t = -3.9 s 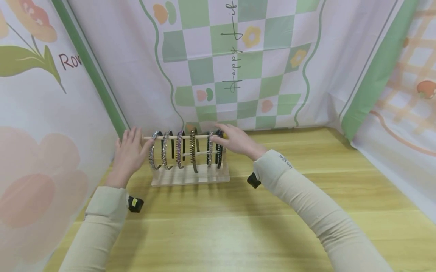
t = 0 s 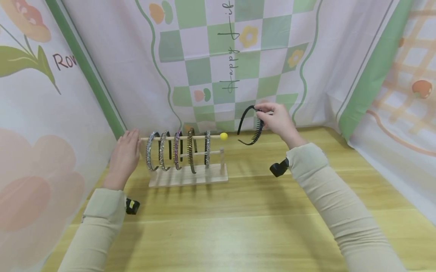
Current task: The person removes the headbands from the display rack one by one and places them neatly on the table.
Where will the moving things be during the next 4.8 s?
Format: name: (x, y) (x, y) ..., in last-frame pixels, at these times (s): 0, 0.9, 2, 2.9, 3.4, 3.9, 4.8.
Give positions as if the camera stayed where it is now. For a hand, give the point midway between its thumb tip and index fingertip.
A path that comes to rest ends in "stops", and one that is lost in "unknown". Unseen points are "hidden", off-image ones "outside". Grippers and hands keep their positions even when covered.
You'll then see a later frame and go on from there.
black toothed headband: (251, 125) (252, 139) (251, 148) (248, 152) (246, 154) stops
right hand: (265, 111) (267, 126) (268, 139) (264, 153) (262, 160) (261, 163) (263, 152)

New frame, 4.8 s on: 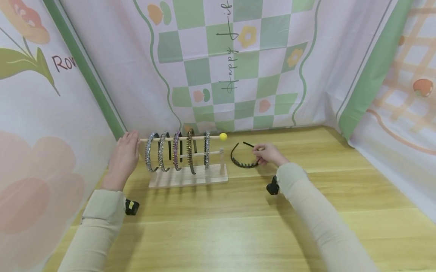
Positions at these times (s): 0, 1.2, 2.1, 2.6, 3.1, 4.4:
right hand: (262, 152) (249, 123) (232, 120) (222, 126) (215, 132) (214, 135)

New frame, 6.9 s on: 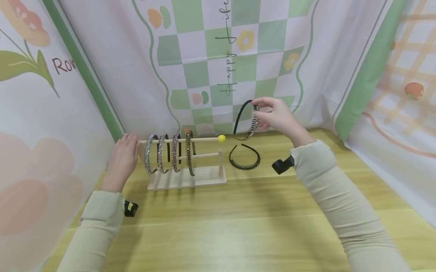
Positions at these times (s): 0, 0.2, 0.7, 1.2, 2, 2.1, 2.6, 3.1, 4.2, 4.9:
silver rhinestone headband: (247, 120) (253, 119) (266, 118) (278, 122) (286, 137) (287, 139) (286, 147) (284, 150) (279, 156) (280, 156)
right hand: (261, 108) (268, 108) (285, 107) (297, 113) (306, 128) (306, 130) (306, 139) (300, 149) (290, 163) (290, 158)

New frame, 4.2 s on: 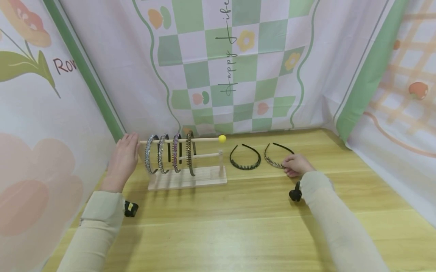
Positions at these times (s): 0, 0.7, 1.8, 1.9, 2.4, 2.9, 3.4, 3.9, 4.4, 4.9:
right hand: (292, 164) (291, 159) (274, 132) (271, 130) (258, 123) (244, 119) (225, 117) (212, 122) (200, 131) (194, 137)

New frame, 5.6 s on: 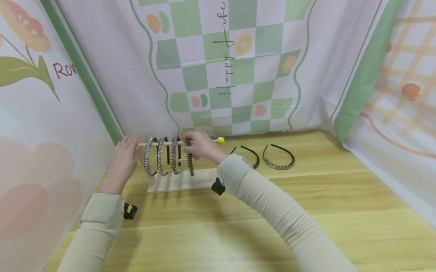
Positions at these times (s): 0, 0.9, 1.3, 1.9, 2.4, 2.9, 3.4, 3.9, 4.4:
gold rhinestone headband: (189, 156) (192, 149) (197, 146) (203, 140) (212, 133) (224, 128) (241, 122) (261, 113) (281, 108)
right hand: (191, 144) (196, 140) (202, 136) (209, 127) (219, 119) (234, 114) (254, 109) (280, 101) (303, 99)

